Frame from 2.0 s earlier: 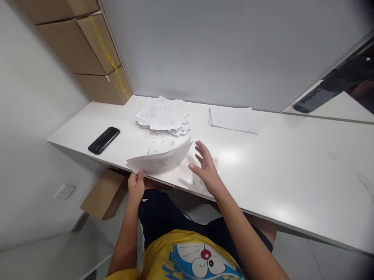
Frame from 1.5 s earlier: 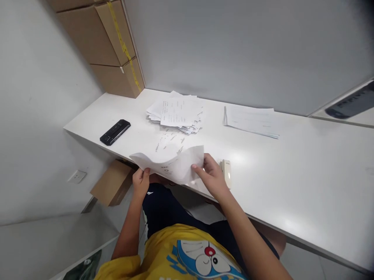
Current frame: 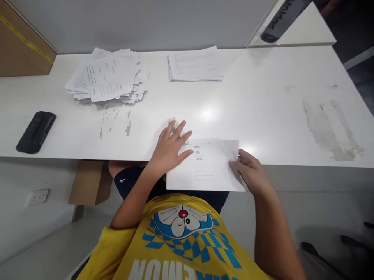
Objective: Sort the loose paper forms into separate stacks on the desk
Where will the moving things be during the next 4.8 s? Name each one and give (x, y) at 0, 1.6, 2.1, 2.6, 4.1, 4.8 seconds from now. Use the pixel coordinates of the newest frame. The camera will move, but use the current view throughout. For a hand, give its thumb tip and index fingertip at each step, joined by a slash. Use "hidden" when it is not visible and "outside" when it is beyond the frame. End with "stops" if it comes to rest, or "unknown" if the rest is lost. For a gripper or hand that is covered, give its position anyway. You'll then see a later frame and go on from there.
paper forms with round logo: (205, 165) (203, 61) (192, 72) stops
set of printed paper forms: hidden hidden hidden (113, 107) (116, 166) (113, 169)
left hand: (188, 150)/(190, 137) (173, 150)/(176, 131) (148, 121)/(138, 99) (120, 132)/(125, 115) (92, 176)/(93, 170) (91, 181)/(95, 173)
right hand: (227, 162)/(225, 156) (229, 54)/(229, 50) unknown

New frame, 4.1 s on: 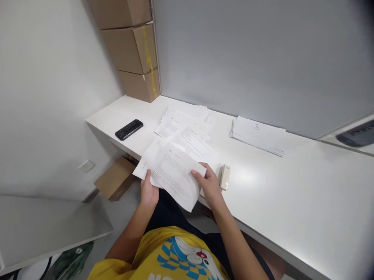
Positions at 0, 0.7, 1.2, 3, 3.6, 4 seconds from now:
set of printed paper forms: (171, 171) (167, 171) (182, 163) (260, 219) (261, 152) (261, 126)
left hand: (151, 168)/(151, 164) (153, 171)/(154, 167) (161, 154)/(160, 153) (229, 188)/(238, 176) (228, 192)/(233, 164) (230, 187)/(232, 163)
right hand: (193, 170)/(194, 167) (179, 160)/(187, 146) (201, 168)/(201, 165) (286, 228)/(284, 226) unknown

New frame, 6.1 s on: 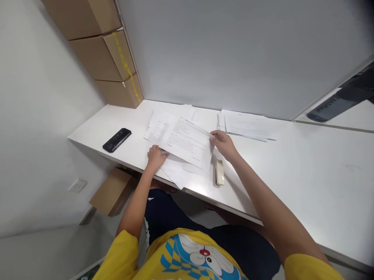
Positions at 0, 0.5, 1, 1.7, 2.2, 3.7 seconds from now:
set of printed paper forms: (186, 142) (194, 134) (207, 139) (171, 157) (175, 156) (221, 210)
left hand: (166, 153)/(163, 149) (161, 150)/(152, 146) (149, 150)/(143, 142) (149, 153)/(148, 151) (152, 162)/(154, 157) (184, 194)/(187, 184)
right hand: (211, 139)/(209, 136) (219, 139)/(218, 135) (228, 141)/(228, 137) (203, 151)/(199, 155) (192, 143)/(187, 134) (247, 210)/(251, 210)

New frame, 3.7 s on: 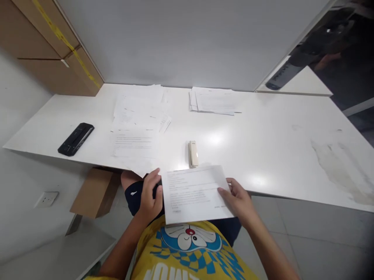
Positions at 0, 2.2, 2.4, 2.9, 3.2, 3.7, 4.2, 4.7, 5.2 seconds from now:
set of printed paper forms: (196, 194) (213, 100) stops
set of printed paper forms: (133, 149) (139, 157) (142, 168) (159, 172) (168, 168) (207, 158) (218, 174) (238, 168) (238, 178)
left hand: (160, 187)/(162, 176) (144, 185)/(149, 172) (143, 195)/(155, 185) (143, 189)/(151, 181) (138, 168)/(136, 154) (162, 157)/(163, 156) unknown
right hand: (219, 186)/(222, 184) (204, 169)/(199, 167) (168, 193)/(167, 195) (165, 189)/(167, 193) (194, 177)/(191, 179) (222, 163)/(223, 155) (234, 176)/(242, 161) (259, 177)/(262, 174) (264, 183)/(274, 185)

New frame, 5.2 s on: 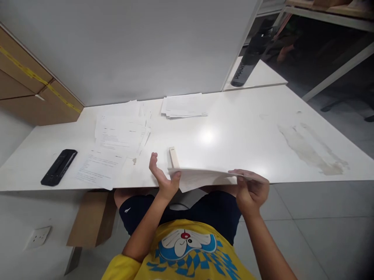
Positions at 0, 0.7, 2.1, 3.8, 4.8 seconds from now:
set of printed paper forms: (210, 177) (213, 176) (215, 193) (183, 108) (183, 108)
set of printed paper forms: (99, 167) (99, 167) (99, 167) (99, 167) (153, 161)
left hand: (180, 172)/(158, 157) (184, 176)/(182, 165) (178, 174)/(182, 163) (156, 162)/(162, 163) (161, 183)/(163, 172)
right hand: (238, 177)/(247, 177) (233, 176)/(236, 172) (234, 183)/(228, 182) (200, 121)/(202, 110) (160, 160)/(158, 159)

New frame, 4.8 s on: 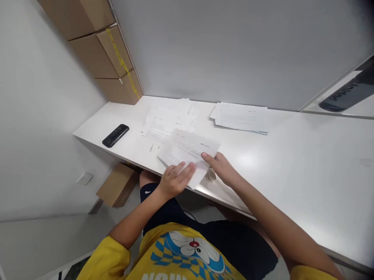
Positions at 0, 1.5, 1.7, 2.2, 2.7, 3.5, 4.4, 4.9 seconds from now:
set of printed paper forms: (188, 156) (209, 143) (219, 158) (236, 176) (220, 179) (246, 207) (240, 141) (237, 117)
left hand: (188, 178)/(194, 170) (179, 146)/(185, 147) (186, 164)/(187, 158) (191, 170)/(189, 163) (187, 174)/(183, 166) (206, 185)/(211, 169) (170, 141)/(165, 132) (174, 147)/(169, 135)
right hand: (198, 157)/(194, 156) (247, 138)/(244, 138) (257, 164)/(267, 164) (265, 189)/(269, 187) (251, 189)/(250, 185) (274, 211)/(272, 209) unknown

